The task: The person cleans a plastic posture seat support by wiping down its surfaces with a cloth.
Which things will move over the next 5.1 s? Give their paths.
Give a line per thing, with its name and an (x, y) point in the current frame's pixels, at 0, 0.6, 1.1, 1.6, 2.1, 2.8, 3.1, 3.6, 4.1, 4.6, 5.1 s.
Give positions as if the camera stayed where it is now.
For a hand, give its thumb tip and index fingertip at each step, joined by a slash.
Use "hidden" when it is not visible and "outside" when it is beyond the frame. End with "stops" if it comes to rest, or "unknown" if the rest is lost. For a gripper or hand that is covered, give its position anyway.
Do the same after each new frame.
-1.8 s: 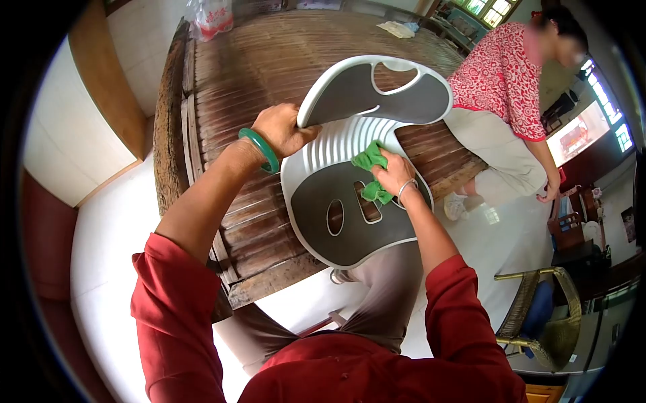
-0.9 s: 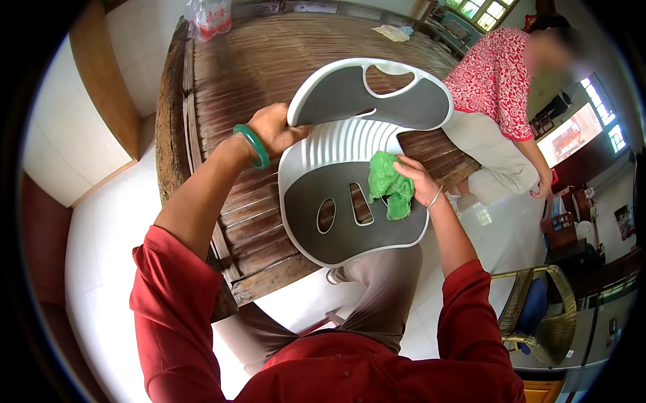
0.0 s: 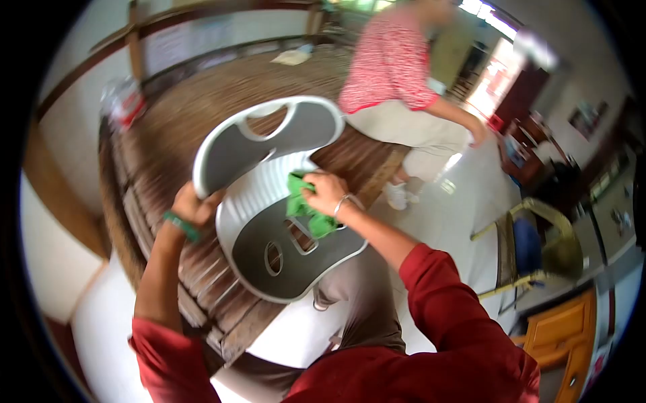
gray and white plastic seat support: (273, 198) (286, 195) (279, 197) (272, 200) (270, 202) (276, 197) (277, 193) (276, 198) (270, 199) (274, 196) (265, 203)
green cleaning cloth: (306, 203) (334, 196) (328, 191) (314, 193) (301, 185) (304, 191) (304, 196) (321, 211) (300, 190) (300, 190) (321, 206)
left hand: (219, 192)/(224, 186) (217, 193)/(223, 185) (213, 193)/(220, 189) (224, 190)/(227, 184) (226, 195)/(231, 180) (226, 192)/(231, 182) (223, 192)/(230, 175) (215, 197)/(219, 185) (209, 200)/(216, 178) (215, 193)/(221, 180) (207, 193)/(206, 178)
right hand: (302, 189)/(306, 179) (343, 167)/(338, 174) (354, 161)/(343, 157) (318, 193)/(316, 168) (307, 191)/(307, 166) (308, 193)/(305, 175) (307, 199)/(305, 188) (320, 200)/(319, 198) (294, 182)/(309, 170) (305, 190)/(308, 182) (327, 206)/(328, 200)

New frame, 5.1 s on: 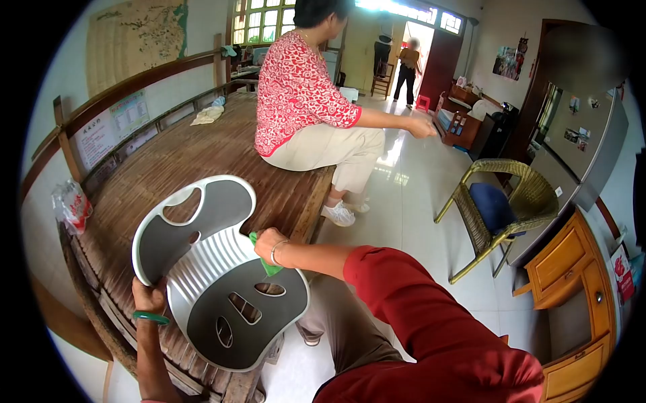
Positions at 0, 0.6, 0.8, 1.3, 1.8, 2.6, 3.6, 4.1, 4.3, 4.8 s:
gray and white plastic seat support: (212, 271) (211, 270) (211, 267) (216, 269) (217, 272) (213, 271) (216, 275) (216, 278) (219, 271) (224, 266)
green cleaning cloth: (264, 256) (235, 246) (239, 246) (257, 250) (286, 240) (234, 243) (263, 217) (158, 251) (139, 287) (149, 256)
left hand: (161, 278)/(156, 265) (165, 281)/(164, 266) (164, 278)/(166, 268) (166, 278)/(166, 270) (164, 279)/(161, 265) (167, 278)/(165, 269) (173, 284)/(171, 273) (176, 283)/(175, 268) (185, 283)/(177, 261) (181, 280)/(185, 269)
right hand: (269, 254)/(269, 248) (236, 239)/(237, 226) (240, 243)/(242, 230) (262, 249)/(262, 247) (287, 236)/(288, 232) (235, 237)/(235, 228) (265, 201)/(263, 192) (174, 256)/(160, 234) (143, 293)/(138, 277) (155, 258)/(143, 246)

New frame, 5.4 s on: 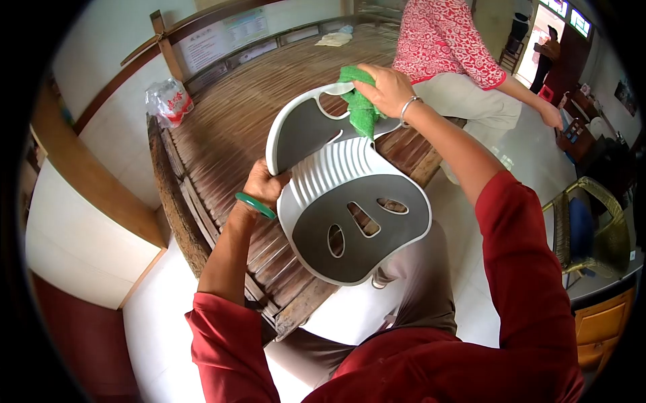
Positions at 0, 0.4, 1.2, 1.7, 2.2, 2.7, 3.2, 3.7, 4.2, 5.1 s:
gray and white plastic seat support: (342, 178) (310, 192) (307, 192) (307, 192) (307, 190) (305, 190) (314, 192) (316, 191) (311, 193) (308, 191)
green cleaning cloth: (359, 99) (357, 123) (352, 173) (350, 179) (344, 72) (315, 143) (332, 181) (321, 105) (322, 134) (309, 119)
left hand: (288, 177)/(296, 165) (252, 177)/(252, 159) (246, 176)/(244, 160) (247, 176)/(245, 161) (249, 179)/(247, 161) (245, 178)/(243, 168) (254, 181)/(240, 173) (248, 184)/(253, 176) (256, 178)/(248, 171) (253, 178)/(254, 166)
right hand: (354, 83)/(358, 73) (359, 100)/(357, 97) (358, 156)/(360, 146) (354, 163)/(356, 155) (342, 86)/(341, 66) (328, 158)/(315, 154) (346, 185)/(337, 189) (337, 117)/(323, 103) (340, 151)/(325, 140) (320, 104)/(313, 86)

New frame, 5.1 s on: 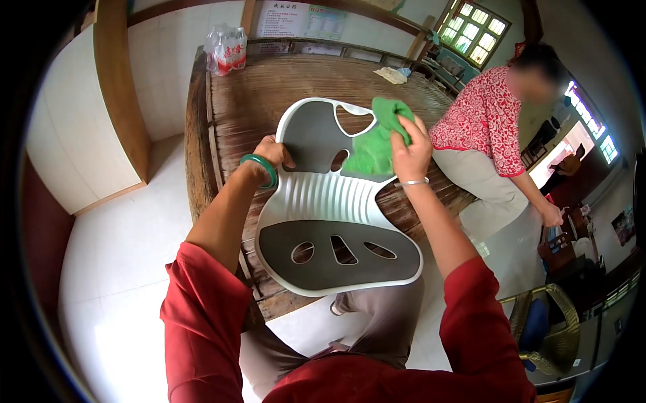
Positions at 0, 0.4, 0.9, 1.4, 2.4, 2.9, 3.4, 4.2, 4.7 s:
gray and white plastic seat support: (336, 199) (334, 200) (340, 206) (338, 208) (344, 212) (343, 213) (361, 222) (368, 212) (367, 216)
green cleaning cloth: (380, 140) (341, 162) (342, 211) (327, 128) (337, 150) (304, 133) (310, 148) (308, 211) (350, 174)
left hand: (293, 163)/(298, 152) (292, 162)/(296, 152) (294, 164)/(297, 154) (292, 168)/(287, 152) (301, 169)/(311, 158) (306, 171)/(315, 153) (310, 167)/(328, 151) (320, 148)/(328, 149) (324, 150)/(332, 150)
right hand: (396, 133)/(397, 115) (351, 177)/(344, 166) (347, 221)/(340, 213) (335, 139)/(333, 126) (353, 142)/(349, 126) (311, 153)/(303, 136) (323, 179)/(316, 168) (330, 226)/(317, 222) (369, 175)/(356, 168)

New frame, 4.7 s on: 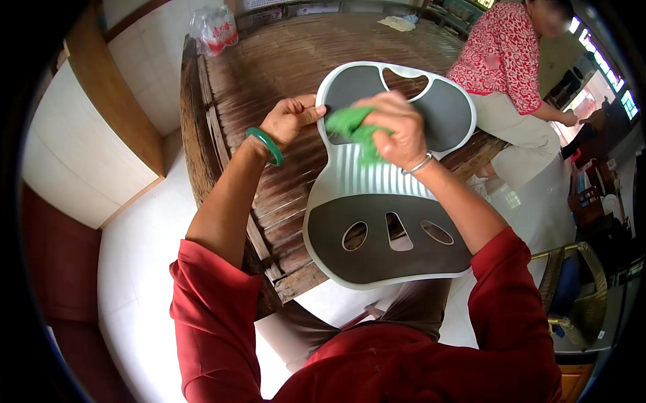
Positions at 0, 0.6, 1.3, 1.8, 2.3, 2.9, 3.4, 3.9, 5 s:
gray and white plastic seat support: (386, 174) (387, 171) (382, 170) (380, 170) (381, 170) (380, 166) (380, 165) stops
green cleaning cloth: (357, 129) (339, 123) (339, 121) (340, 124) (339, 129) (338, 149) (335, 160) stops
left hand: (325, 107)/(336, 106) (317, 102)/(322, 111) (314, 96)/(319, 106) (311, 94)/(315, 105) (311, 94)/(314, 106) (308, 92)/(313, 101) (310, 91)/(314, 102) (321, 123)/(323, 106) (326, 115)/(305, 107)
right hand: (381, 128)/(364, 121) (352, 140)/(347, 125) (350, 138)/(346, 125) (350, 140)/(347, 128) (347, 144)/(346, 134) (344, 163)/(337, 151) (345, 171)/(337, 161) stops

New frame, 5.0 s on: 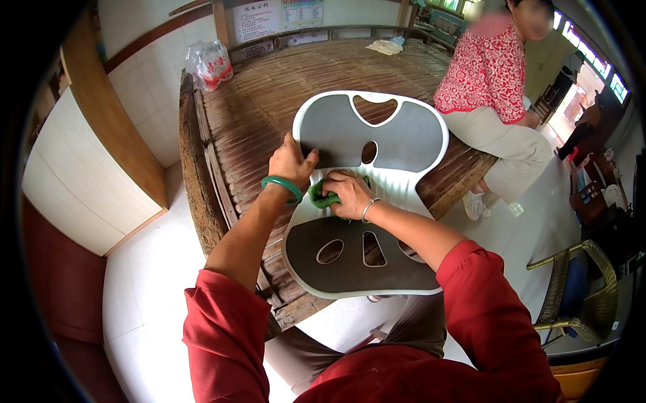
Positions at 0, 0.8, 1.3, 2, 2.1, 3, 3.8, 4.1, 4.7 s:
left hand: (315, 152)/(296, 144) (326, 148)/(304, 137) stops

